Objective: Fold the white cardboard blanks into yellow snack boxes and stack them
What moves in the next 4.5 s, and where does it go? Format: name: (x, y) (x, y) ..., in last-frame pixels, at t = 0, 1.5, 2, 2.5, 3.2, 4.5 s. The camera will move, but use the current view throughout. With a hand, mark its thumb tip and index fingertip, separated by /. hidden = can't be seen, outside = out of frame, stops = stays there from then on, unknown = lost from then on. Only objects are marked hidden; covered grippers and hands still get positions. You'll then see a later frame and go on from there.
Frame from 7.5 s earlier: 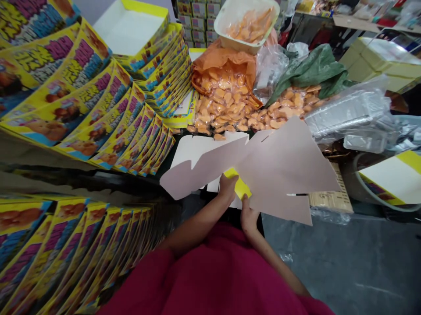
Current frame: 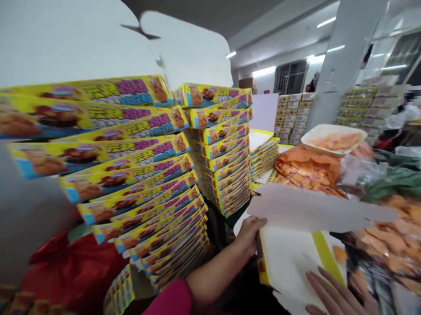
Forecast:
yellow and white cardboard snack box: (296, 248) outside (7, 50) hidden hidden hidden
yellow and white cardboard snack box: (280, 231) (280, 231) (280, 231) (280, 231) (296, 236) (290, 234)
left hand: (269, 221)/(267, 223) (224, 252)/(238, 244) (236, 241)/(242, 239) (242, 236)/(242, 232) (284, 261)/(280, 252) (278, 226)/(284, 229)
right hand: (314, 301)/(304, 272) (62, 78)/(40, 64) (21, 55)/(38, 21) (284, 283)/(287, 255) (296, 255)/(299, 266) (365, 306)/(370, 293)

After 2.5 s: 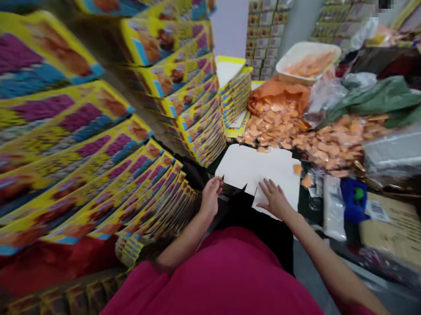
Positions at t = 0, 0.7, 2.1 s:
yellow and white cardboard snack box: (260, 174) (267, 167) (262, 166)
left hand: (221, 182)/(220, 179) (257, 188)/(254, 183) (251, 164)/(256, 166)
right hand: (257, 201)/(259, 183) (266, 181)/(268, 188) (308, 196)/(311, 188)

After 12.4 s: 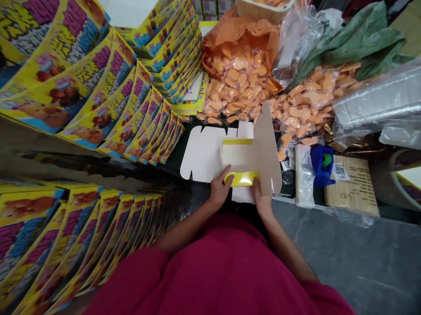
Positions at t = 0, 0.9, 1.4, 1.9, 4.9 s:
yellow and white cardboard snack box: (246, 159) (261, 160) (262, 193) (256, 180) hidden
right hand: (256, 181)/(257, 175) (267, 168)/(266, 162) unknown

